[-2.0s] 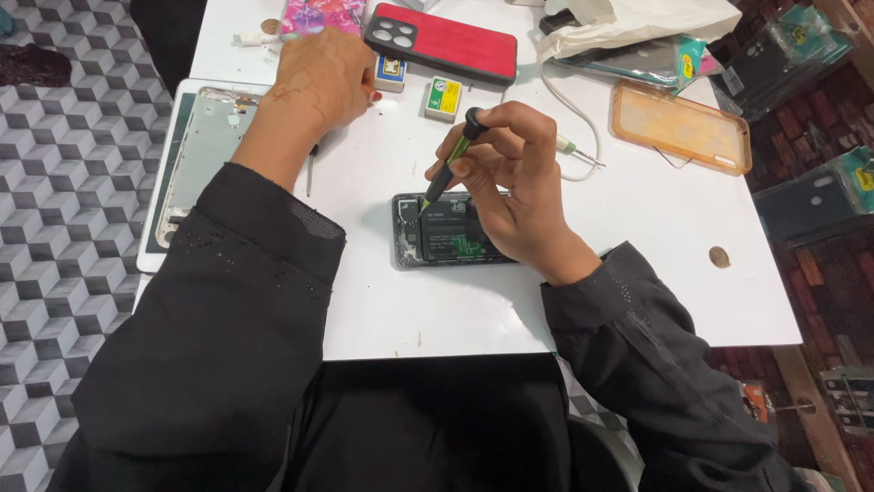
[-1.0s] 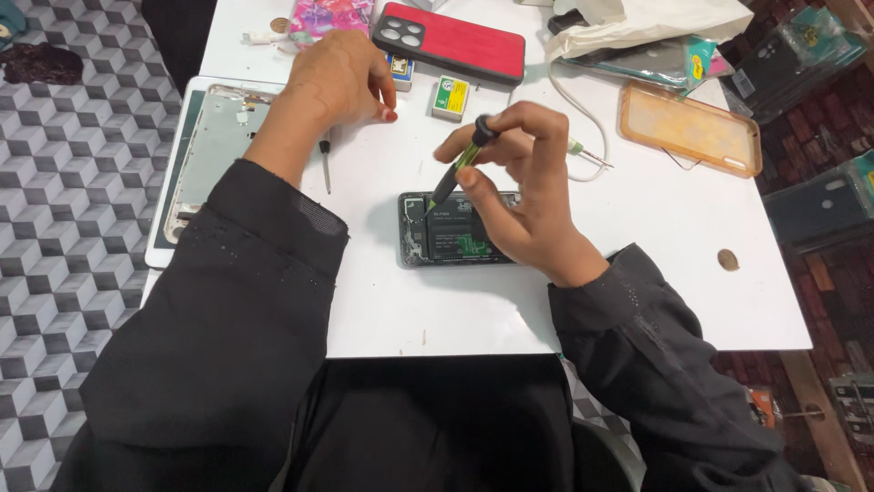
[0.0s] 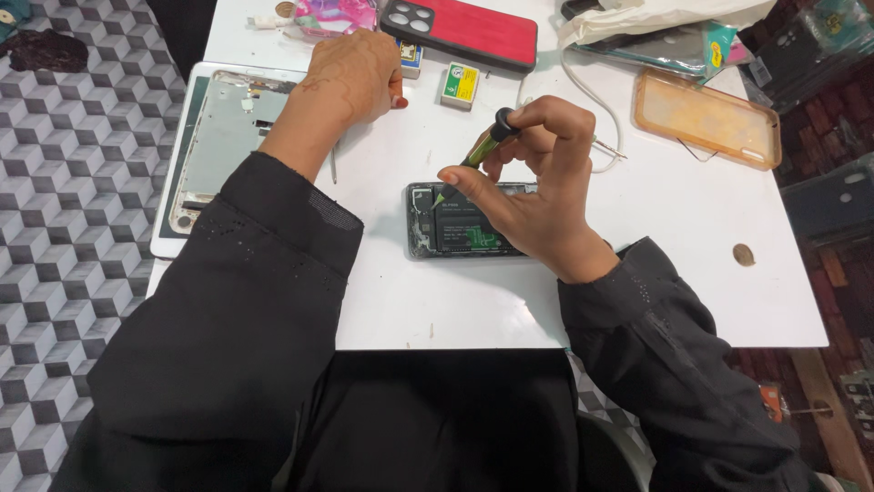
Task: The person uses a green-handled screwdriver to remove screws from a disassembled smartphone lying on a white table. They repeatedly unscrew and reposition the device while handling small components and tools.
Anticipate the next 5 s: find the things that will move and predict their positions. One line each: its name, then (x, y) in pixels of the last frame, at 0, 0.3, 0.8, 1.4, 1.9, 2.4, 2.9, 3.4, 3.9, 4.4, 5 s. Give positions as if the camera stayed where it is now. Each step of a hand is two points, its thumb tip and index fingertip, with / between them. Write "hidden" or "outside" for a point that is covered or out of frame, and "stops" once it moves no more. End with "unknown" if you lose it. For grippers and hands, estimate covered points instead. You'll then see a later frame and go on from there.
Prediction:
black and lime-green precision screwdriver: (474, 159) (474, 160) (474, 158) (478, 154) (469, 163) (473, 165) (473, 163) (490, 152) (561, 115) (543, 129) (539, 140)
left hand: (394, 105)/(383, 103) (392, 103)/(383, 100) (392, 106)/(382, 103) (389, 105)/(382, 99) (392, 97)/(390, 95) (412, 197)/(418, 187) (418, 206)/(422, 194) (416, 206)/(418, 194) (442, 153)/(453, 134) (489, 108)/(496, 87) (490, 130)/(481, 98)
right hand: (449, 172)/(521, 120) (450, 170)/(522, 120) (452, 168)/(523, 119) (454, 165)/(524, 117) (464, 170)/(510, 127) (456, 186)/(516, 128) (458, 180)/(519, 126) (475, 151)/(547, 112) (551, 121)/(598, 95) (496, 114)/(508, 92) (489, 117)/(504, 108)

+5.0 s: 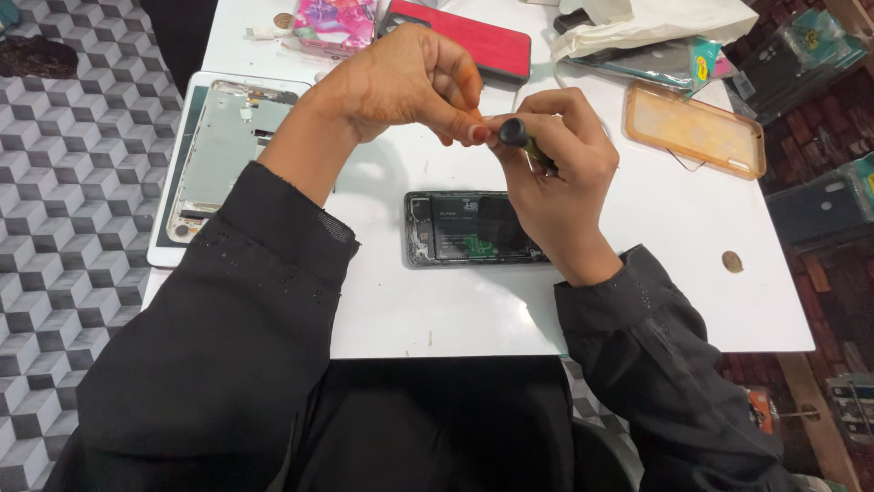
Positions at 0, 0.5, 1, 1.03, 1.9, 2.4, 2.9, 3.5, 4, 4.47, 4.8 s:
black and lime-green precision screwdriver: (531, 150) (570, 119) (568, 118) (567, 119) (461, 225) (458, 226) (460, 224) (458, 224) (454, 240) (455, 248) (456, 249)
left hand: (484, 141)/(475, 110) (482, 142)/(518, 81) (438, 188)/(443, 163) (437, 189)/(442, 164) (416, 213)/(428, 178) stops
right hand: (483, 128)/(498, 120) (548, 92)/(557, 104) (534, 93)/(543, 102) (531, 95)/(540, 102) (438, 244)/(425, 228) (435, 249)/(425, 233) (446, 244)/(429, 232) (438, 244)/(428, 228) (448, 245)/(432, 239) (450, 254)/(434, 239) (445, 251)/(437, 238)

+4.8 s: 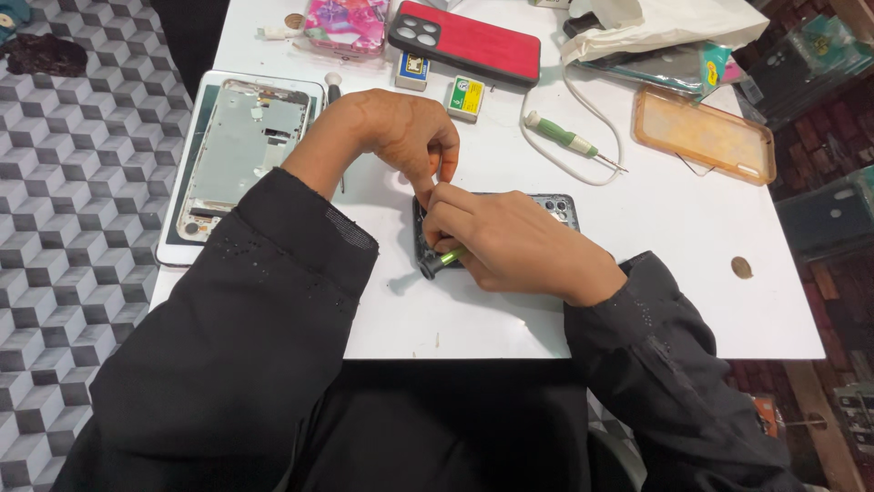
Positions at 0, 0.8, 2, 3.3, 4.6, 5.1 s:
black and lime-green precision screwdriver: (462, 251) (466, 239) (460, 239) (462, 236) (468, 222) (490, 162)
right hand: (451, 253)/(443, 240) (458, 243)/(441, 225) (449, 252)/(435, 233) (459, 251)/(432, 236) (464, 231)/(442, 218) (465, 184)/(511, 116)

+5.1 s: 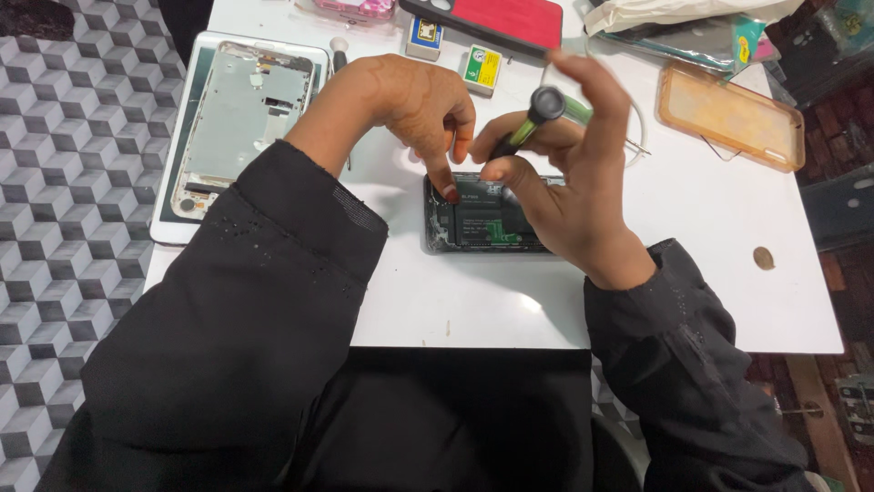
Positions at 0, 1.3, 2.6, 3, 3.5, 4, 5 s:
black and lime-green precision screwdriver: (516, 139) (495, 156) (484, 205) (483, 209) (487, 206) (487, 213) (486, 197)
right hand: (486, 163)/(545, 87) (477, 195)/(531, 91) (465, 228)/(503, 168) (478, 228)/(498, 178) (471, 232)/(514, 167) (485, 228)/(514, 189) (484, 219)/(516, 164)

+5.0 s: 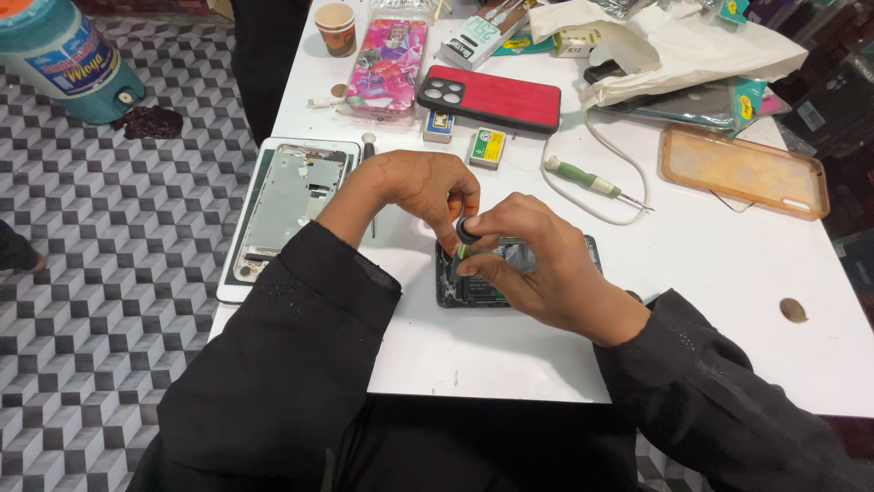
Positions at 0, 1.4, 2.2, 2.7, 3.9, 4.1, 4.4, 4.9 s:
black and lime-green precision screwdriver: (462, 250) (483, 261) (479, 274) (476, 275) (475, 280) (466, 278) (473, 281) (457, 275)
right hand: (466, 269)/(479, 222) (471, 272)/(512, 237) (470, 288)/(508, 254) (462, 293)/(503, 249) (458, 295)/(495, 262) (476, 284)/(495, 264) (466, 299)/(501, 263) (470, 281)/(487, 257)

